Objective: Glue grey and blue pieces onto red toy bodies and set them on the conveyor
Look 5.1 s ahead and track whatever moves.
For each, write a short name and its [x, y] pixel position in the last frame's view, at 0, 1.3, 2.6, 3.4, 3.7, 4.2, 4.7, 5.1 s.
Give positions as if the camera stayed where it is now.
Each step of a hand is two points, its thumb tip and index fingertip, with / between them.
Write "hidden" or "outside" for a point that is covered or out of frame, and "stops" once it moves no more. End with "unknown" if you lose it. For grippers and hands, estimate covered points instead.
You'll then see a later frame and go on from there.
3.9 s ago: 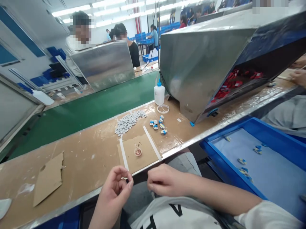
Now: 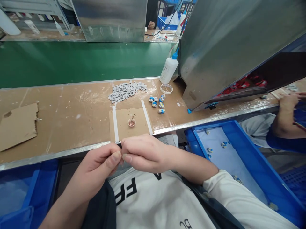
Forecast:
right hand: [122, 161]/[133, 161] [128, 168]/[141, 165] [131, 161]/[138, 162] [129, 154]/[136, 157] [126, 157]/[133, 158] [126, 162]/[135, 166] [126, 165]/[135, 170] [123, 169]/[136, 171]

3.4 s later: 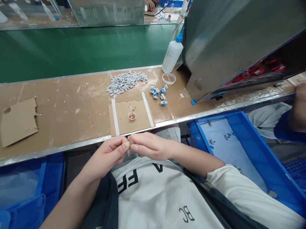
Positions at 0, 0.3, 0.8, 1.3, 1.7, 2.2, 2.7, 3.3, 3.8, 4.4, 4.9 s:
left hand: [130, 141]/[125, 155] [126, 148]/[118, 161] [127, 152]/[114, 167] [129, 155]/[116, 173] [122, 160]/[112, 190] [132, 150]/[113, 184] [130, 150]/[118, 183] [135, 147]/[121, 171] [130, 148]/[119, 174] [133, 146]/[119, 170] [131, 148]/[116, 176]
right hand: [128, 149]/[136, 151] [125, 153]/[132, 153] [125, 158]/[134, 161] [124, 162]/[135, 166] [121, 166]/[136, 167] [126, 157]/[139, 158] [130, 158]/[142, 157] [134, 150]/[140, 156] [133, 151]/[136, 158] [134, 148]/[138, 155] [133, 149]/[136, 158]

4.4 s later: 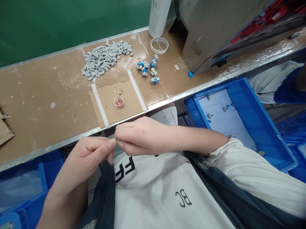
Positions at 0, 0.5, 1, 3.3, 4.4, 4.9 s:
left hand: [117, 140]/[108, 166] [114, 143]/[106, 173] [115, 152]/[98, 187] [115, 146]/[128, 176] [141, 144]/[142, 129] [164, 152]/[168, 123]
right hand: [120, 142]/[127, 147] [117, 144]/[124, 151] [124, 155]/[118, 153] [146, 120]/[105, 121] [153, 82]/[116, 86] unknown

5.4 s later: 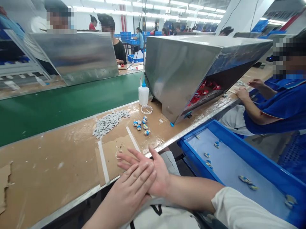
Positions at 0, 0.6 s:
left hand: [153, 196]/[157, 174] [136, 193]/[145, 176]

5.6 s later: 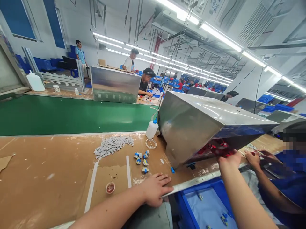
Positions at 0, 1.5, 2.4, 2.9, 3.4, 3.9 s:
red toy body with pale windows: hidden hidden [116, 149] [108, 149] [108, 152] [109, 153]
bunch of red toy bodies: [224, 150] [71, 167] stops
left hand: [165, 201]/[173, 189] [60, 158]/[66, 154] unknown
right hand: [239, 142]/[235, 140] [66, 158]/[63, 155] [113, 151]/[111, 143] [115, 160]/[120, 162] [109, 180]/[120, 177] [112, 181]/[120, 176]

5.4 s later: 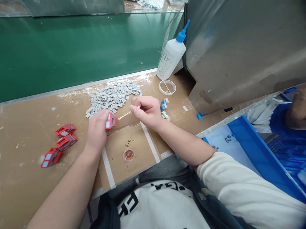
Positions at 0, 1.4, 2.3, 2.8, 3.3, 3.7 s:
red toy body with pale windows: [110, 121] [115, 122] [101, 118] [102, 117] [102, 117] [103, 119]
thin glue applicator stick: [125, 115] [122, 119] [127, 152] stops
left hand: [109, 112]/[114, 119] [115, 114]/[115, 125] [98, 106]/[106, 114] unknown
right hand: [128, 107]/[141, 114] [122, 109]/[134, 115] [114, 116]/[119, 115] [119, 102]/[121, 103] [119, 102]/[122, 102] [126, 98]/[127, 102]

